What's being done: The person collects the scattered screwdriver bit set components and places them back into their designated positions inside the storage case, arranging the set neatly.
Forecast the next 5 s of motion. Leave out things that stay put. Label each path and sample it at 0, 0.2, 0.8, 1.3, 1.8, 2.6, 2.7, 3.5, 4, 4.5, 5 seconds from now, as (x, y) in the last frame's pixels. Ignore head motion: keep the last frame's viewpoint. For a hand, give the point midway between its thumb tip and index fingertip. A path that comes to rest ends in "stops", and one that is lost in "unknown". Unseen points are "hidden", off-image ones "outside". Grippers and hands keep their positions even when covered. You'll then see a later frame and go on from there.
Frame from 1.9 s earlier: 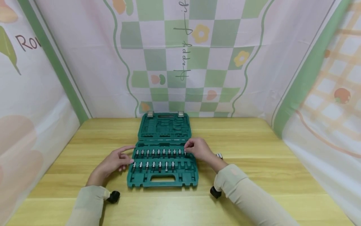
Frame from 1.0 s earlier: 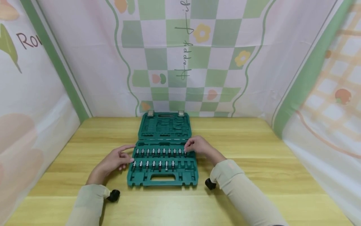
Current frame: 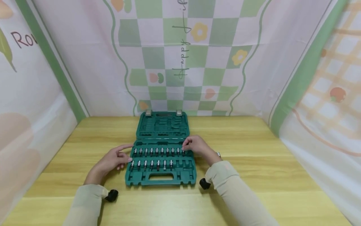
silver screwdriver bit socket: (219, 154) (219, 154) (219, 154) (219, 154) (219, 154) (219, 155) (219, 155) (220, 149) (218, 143) (210, 144) (204, 145)
right hand: (190, 147) (190, 146) (197, 140) (206, 142) (217, 145) (225, 154) (225, 154) (227, 148) (225, 142) (217, 142) (210, 143)

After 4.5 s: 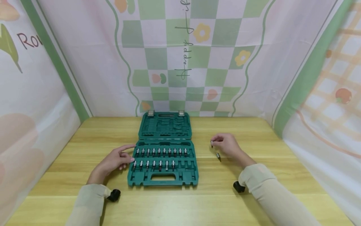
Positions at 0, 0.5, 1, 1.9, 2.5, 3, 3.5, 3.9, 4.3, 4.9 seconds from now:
silver screwdriver bit socket: (212, 144) (206, 146) (199, 148) (190, 154) (185, 159) (182, 161) (180, 163) stops
right hand: (219, 142) (212, 144) (205, 147) (197, 151) (191, 155) (188, 157) (186, 160) stops

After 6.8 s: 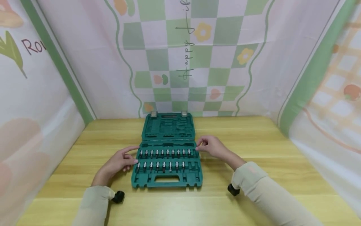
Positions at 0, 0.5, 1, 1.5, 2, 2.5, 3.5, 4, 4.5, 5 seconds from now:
silver screwdriver bit socket: (222, 157) (222, 157) (222, 157) (222, 157) (223, 157) (221, 154) (208, 153) (203, 154) (199, 155) (195, 158)
right hand: (204, 148) (214, 147) (222, 151) (227, 156) (230, 156) (229, 154) (215, 152) (210, 153) (205, 154) (201, 158)

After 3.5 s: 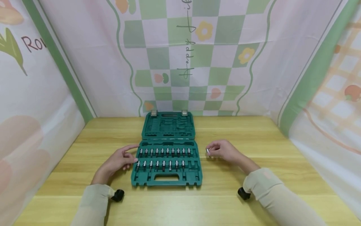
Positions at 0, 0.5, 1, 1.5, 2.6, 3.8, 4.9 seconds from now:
silver screwdriver bit socket: (208, 153) (203, 153) (199, 154) (195, 158) (189, 163) stops
right hand: (215, 152) (210, 152) (205, 154) (201, 157) (196, 162) (196, 161) (201, 149)

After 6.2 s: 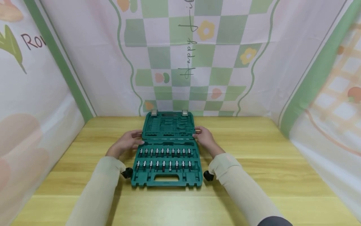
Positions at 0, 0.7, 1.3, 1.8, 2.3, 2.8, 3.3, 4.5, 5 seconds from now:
left hand: (151, 136) (150, 133) (150, 129) (150, 119) (148, 109) (146, 103) (145, 105) (144, 113) (143, 117)
right hand: (201, 131) (203, 128) (204, 124) (204, 118) (204, 110) (204, 105) (203, 105) (204, 114) (205, 117)

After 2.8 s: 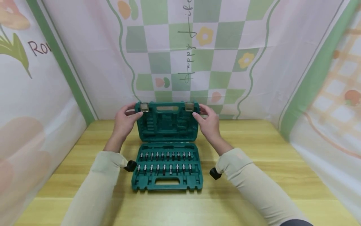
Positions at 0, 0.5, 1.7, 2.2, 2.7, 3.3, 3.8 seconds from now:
left hand: (146, 107) (146, 109) (144, 117) (143, 120) (144, 127) (146, 133) (147, 137)
right hand: (203, 108) (202, 108) (204, 117) (204, 120) (204, 125) (200, 131) (198, 137)

